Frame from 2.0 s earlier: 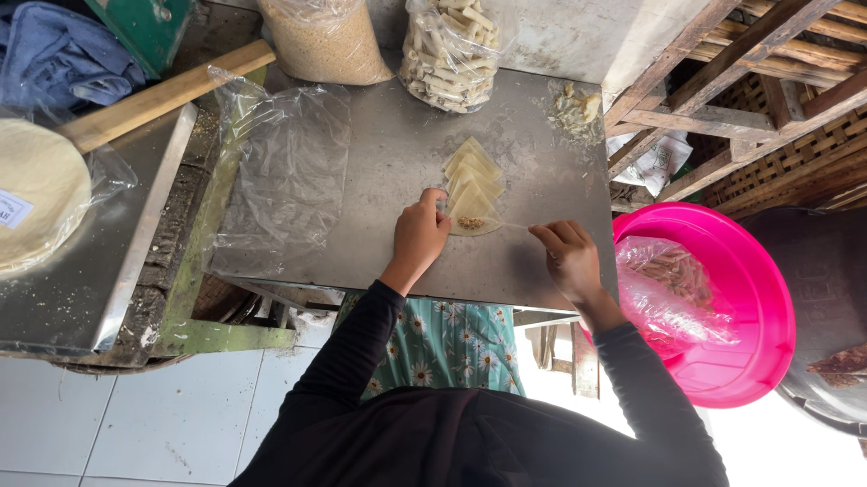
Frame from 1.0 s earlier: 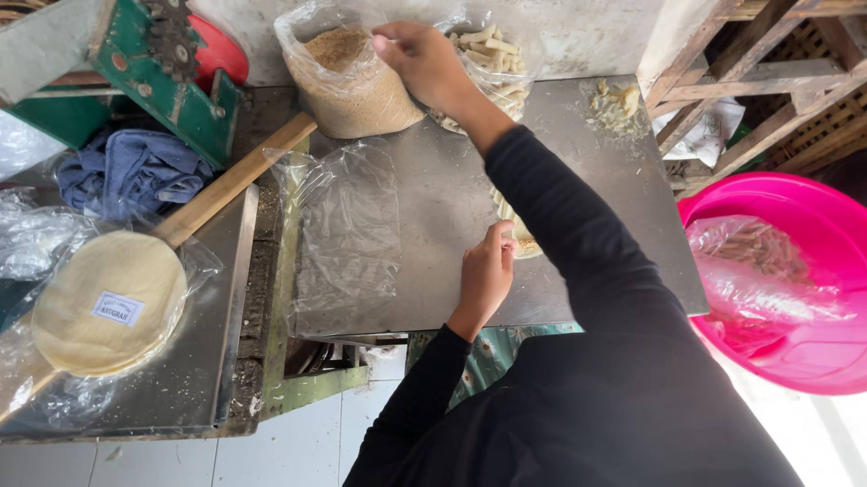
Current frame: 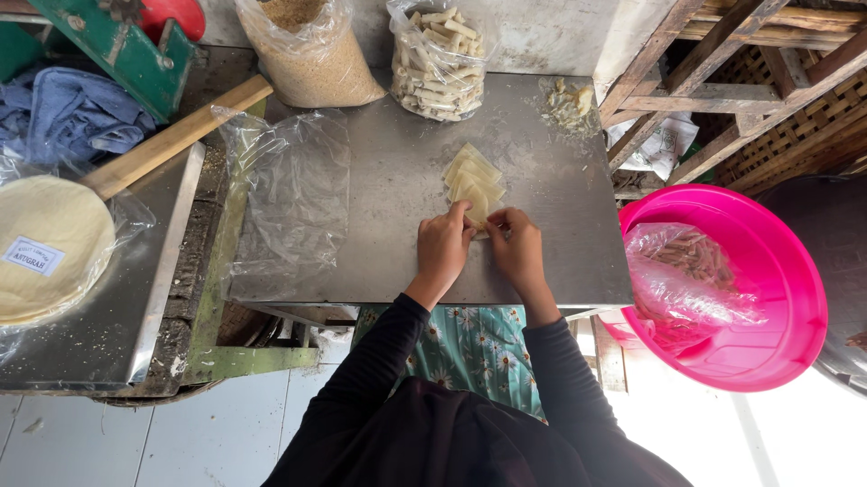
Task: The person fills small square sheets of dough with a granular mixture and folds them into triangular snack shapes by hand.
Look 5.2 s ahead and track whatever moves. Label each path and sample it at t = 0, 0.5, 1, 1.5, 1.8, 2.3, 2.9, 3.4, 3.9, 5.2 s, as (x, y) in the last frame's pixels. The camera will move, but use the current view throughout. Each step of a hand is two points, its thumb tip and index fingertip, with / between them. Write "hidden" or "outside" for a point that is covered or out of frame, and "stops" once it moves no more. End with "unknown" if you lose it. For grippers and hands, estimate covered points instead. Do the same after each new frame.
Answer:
left hand: (473, 231)/(469, 206) (474, 233)/(479, 216) (478, 229)/(478, 212) (477, 224)/(470, 200) (473, 225)/(473, 206) (473, 223)/(471, 202) (472, 213)/(468, 199) (467, 223)/(466, 204) (461, 207)/(438, 181) (446, 223)/(434, 193)
right hand: (489, 223)/(493, 218) (485, 242)/(480, 228) (484, 240)/(483, 229) (481, 225)/(485, 215) (485, 226)/(487, 220) (483, 224)/(486, 217) (482, 219)/(485, 214) (481, 225)/(479, 217) (470, 209)/(480, 198) (298, 21)/(298, 15)

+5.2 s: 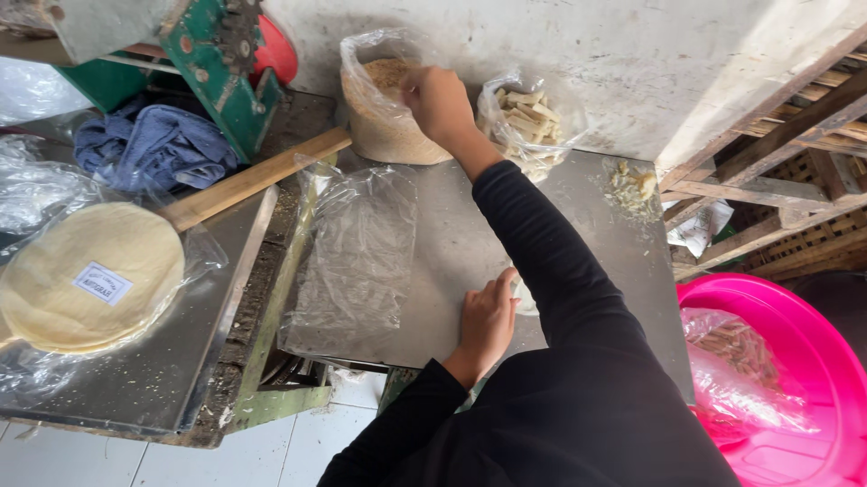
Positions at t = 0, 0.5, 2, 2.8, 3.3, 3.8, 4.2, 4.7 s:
clear plastic spoon: (394, 91) (403, 85) (559, 299) (567, 309) (567, 308) (570, 288) (491, 129) hidden
right hand: (405, 93)/(405, 88) (427, 77)/(418, 77) (593, 305)/(588, 297) (605, 315)/(599, 310) (605, 314)/(598, 308) (607, 307)/(603, 298) (540, 143)/(534, 139) (513, 172)/(518, 164)

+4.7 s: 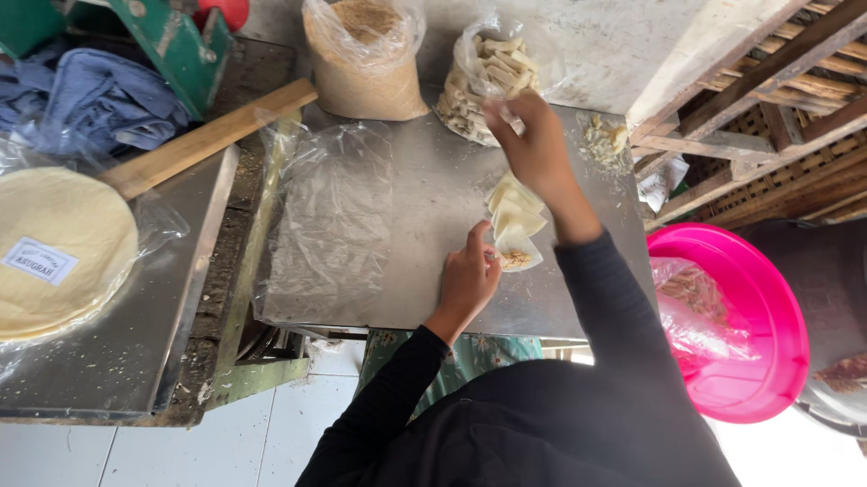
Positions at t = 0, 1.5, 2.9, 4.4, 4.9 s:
left hand: (497, 259)/(488, 224) (515, 268)/(529, 244) (512, 255)/(520, 236) (516, 261)/(519, 238) (516, 262)/(508, 235)
right hand: (492, 121)/(497, 113) (525, 270)/(518, 255) (517, 253)/(521, 247) (526, 262)/(525, 257) (518, 263)/(526, 257)

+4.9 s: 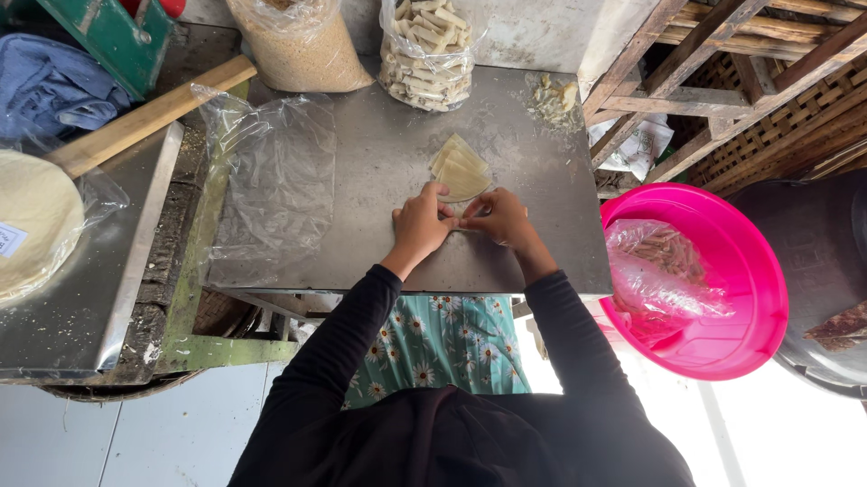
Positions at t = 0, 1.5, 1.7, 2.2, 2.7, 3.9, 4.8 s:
clear plastic spoon: hidden hidden hidden (281, 0) outside (470, 167) (470, 228)
thin dough wrapper: (457, 223) (482, 114) outside hidden hidden hidden hidden
thin dough wrapper: (462, 179) (462, 179) (462, 179) (445, 193) hidden (443, 223) (443, 223)
left hand: (456, 224)/(447, 198) (444, 191)/(423, 157) (438, 186)/(424, 155) (442, 193)/(423, 156) (435, 190)/(420, 151) (420, 228)/(408, 197) (417, 221)/(408, 198)
right hand: (461, 226)/(470, 220) (484, 122)/(486, 114) outside (293, 7)/(303, 3) outside (512, 176)/(507, 171) (517, 235)/(497, 226)

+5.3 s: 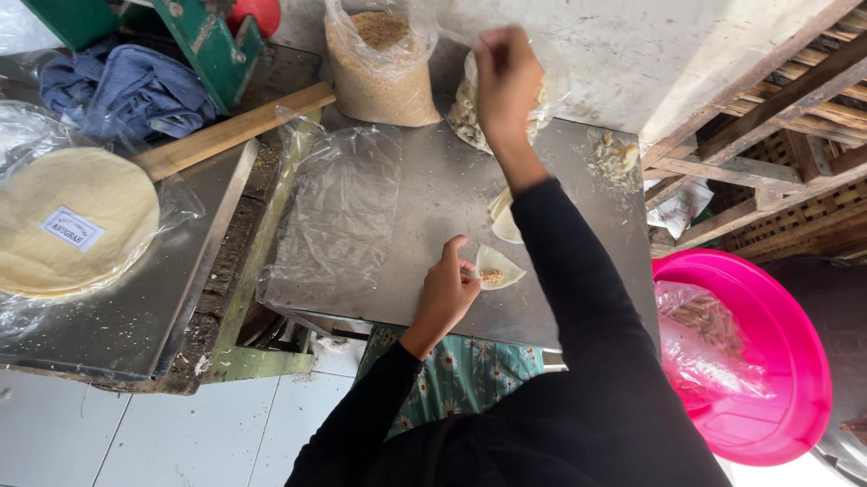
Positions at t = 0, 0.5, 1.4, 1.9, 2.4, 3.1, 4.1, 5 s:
thin dough wrapper: (496, 269) (498, 269) (490, 267) (488, 270) (482, 263) (487, 264) (487, 265) (480, 259)
left hand: (477, 279)/(462, 240) (482, 274)/(475, 242) (490, 293)/(495, 259) (492, 297)/(495, 263) (490, 277)/(489, 252) (489, 268)/(485, 242) (484, 266)/(488, 245) (479, 222)/(465, 183)
right hand: (477, 41)/(483, 43) (527, 233)/(527, 228) (505, 290)/(497, 279) (501, 282)/(498, 278) (493, 275)/(497, 274) (496, 273)/(504, 268) (498, 268)/(501, 263) (490, 264)/(489, 254)

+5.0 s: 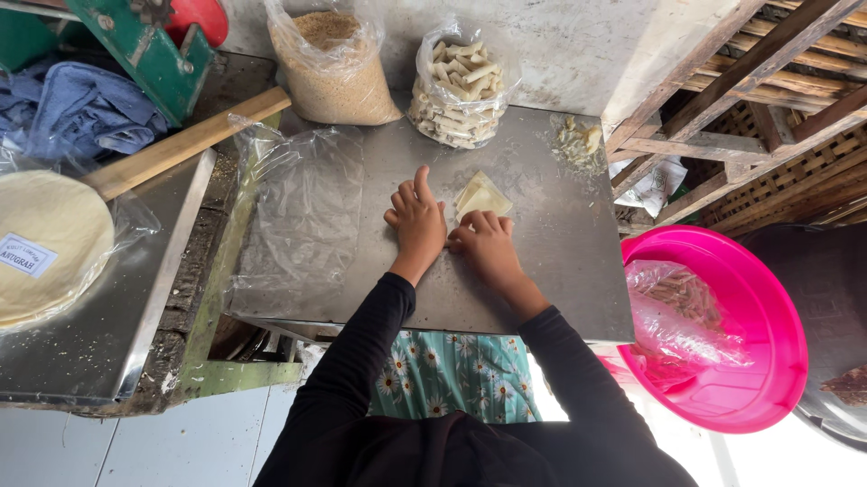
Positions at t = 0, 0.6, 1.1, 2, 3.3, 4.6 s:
clear plastic spoon: hidden hidden (320, 27) (348, 6) (496, 216) hidden
thin dough wrapper: (448, 243) (489, 48) hidden hidden hidden hidden
left hand: (442, 206)/(423, 168) (468, 212)/(448, 177) (457, 199)/(449, 176) (458, 200)/(454, 182) (460, 219)/(457, 192) (467, 213)/(464, 190)
right hand: (455, 248)/(454, 238) (496, 50)/(490, 40) (333, 26)/(336, 20) (385, 13)/(382, 9) (535, 227)/(526, 219) (501, 149)/(503, 140)

